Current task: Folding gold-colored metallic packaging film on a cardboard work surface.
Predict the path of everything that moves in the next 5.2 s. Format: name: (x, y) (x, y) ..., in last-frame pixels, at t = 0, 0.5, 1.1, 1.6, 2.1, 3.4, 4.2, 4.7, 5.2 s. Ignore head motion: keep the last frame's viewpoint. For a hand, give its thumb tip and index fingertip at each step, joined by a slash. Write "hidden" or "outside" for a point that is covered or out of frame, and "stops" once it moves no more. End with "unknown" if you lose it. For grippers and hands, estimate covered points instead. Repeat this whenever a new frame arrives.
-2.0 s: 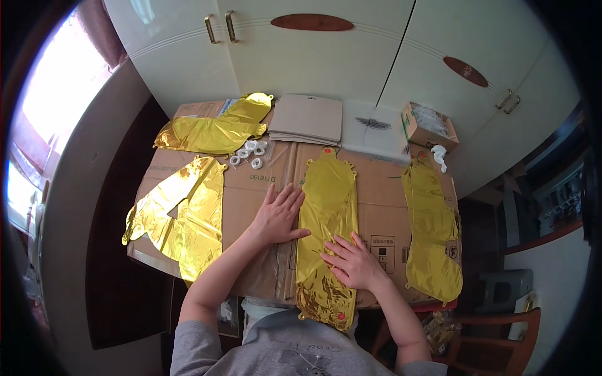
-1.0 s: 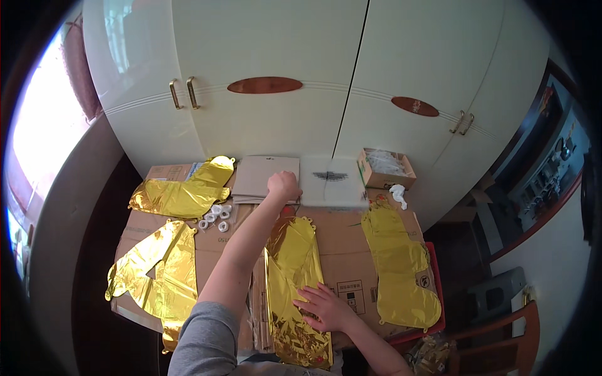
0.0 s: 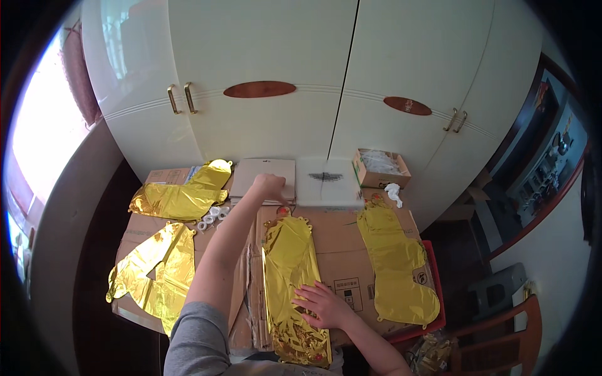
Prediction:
gray cardboard sheet: (263, 175) (264, 176) (265, 176) (262, 178) (262, 178) (266, 174) (268, 173) (284, 221) (293, 261)
left hand: (284, 203)/(281, 186) (275, 200)/(294, 191) (282, 202)/(293, 189) (370, 203)/(370, 200) (394, 202)/(392, 201) (279, 199)/(289, 189) (280, 189)/(286, 186) (297, 240)/(296, 236) (264, 272)/(251, 242)

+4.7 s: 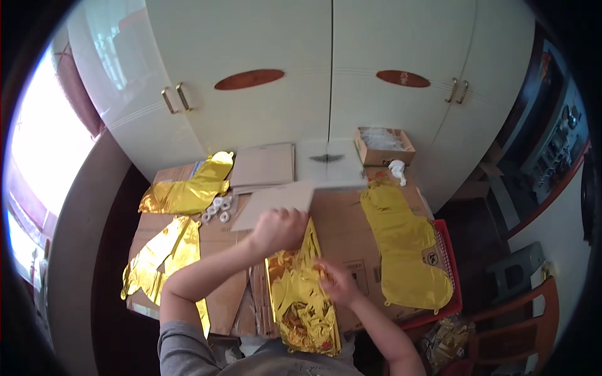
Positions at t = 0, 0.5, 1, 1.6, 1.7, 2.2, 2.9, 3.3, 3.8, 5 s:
long gold foil balloon: (297, 282) (297, 282) (297, 282) (297, 282) (297, 282) (297, 282) (297, 282) (277, 301) (255, 290) (280, 270)
gray cardboard sheet: (275, 205) (288, 246) (287, 260) stops
left hand: (293, 224)/(291, 220) (264, 259)/(247, 230) (268, 272)/(256, 244) (284, 289)/(290, 267) (286, 291)/(297, 274) (287, 292)/(297, 276) (287, 291)/(297, 276) (288, 291)/(296, 277) (287, 289)/(295, 276) (298, 316)/(298, 297)
right hand: (316, 279)/(314, 259) (323, 249)/(325, 229) (320, 267)/(325, 243) (318, 275)/(326, 249) (318, 275)/(327, 249) (318, 276)/(323, 250) (314, 280)/(312, 259) (336, 324)/(319, 302) (322, 301)/(323, 297) (306, 254)/(309, 233)

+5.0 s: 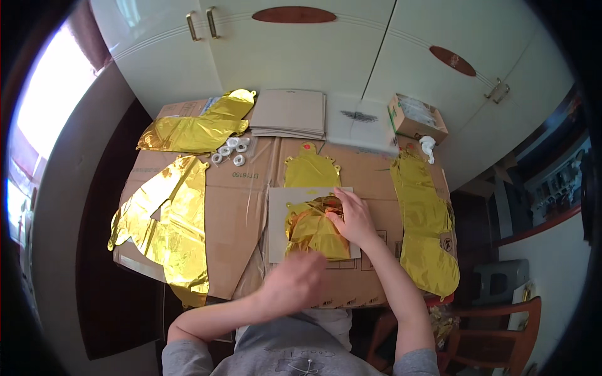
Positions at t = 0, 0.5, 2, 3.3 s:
left hand: (315, 283)/(317, 262) (336, 290)/(334, 255) (326, 278)/(304, 230) (298, 256)/(286, 225)
right hand: (328, 215)/(336, 192) (323, 216)/(334, 180) (328, 267)/(343, 209) (336, 250)/(353, 217)

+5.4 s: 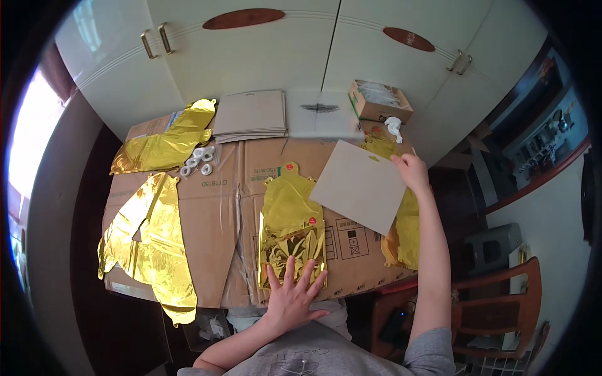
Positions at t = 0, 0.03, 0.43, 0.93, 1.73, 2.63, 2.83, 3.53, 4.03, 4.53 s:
left hand: (326, 314)/(326, 272) (326, 314)/(325, 272) (325, 313)/(323, 273) (319, 316)/(312, 271) stops
right hand: (387, 159)/(397, 168) (391, 160)/(401, 169) (346, 228)/(340, 221) (328, 272)/(320, 261) (328, 266)/(318, 255) (328, 255)/(323, 244) (327, 249)/(322, 238) (324, 217)/(319, 201) (316, 272)/(308, 253) (310, 237)/(302, 216)

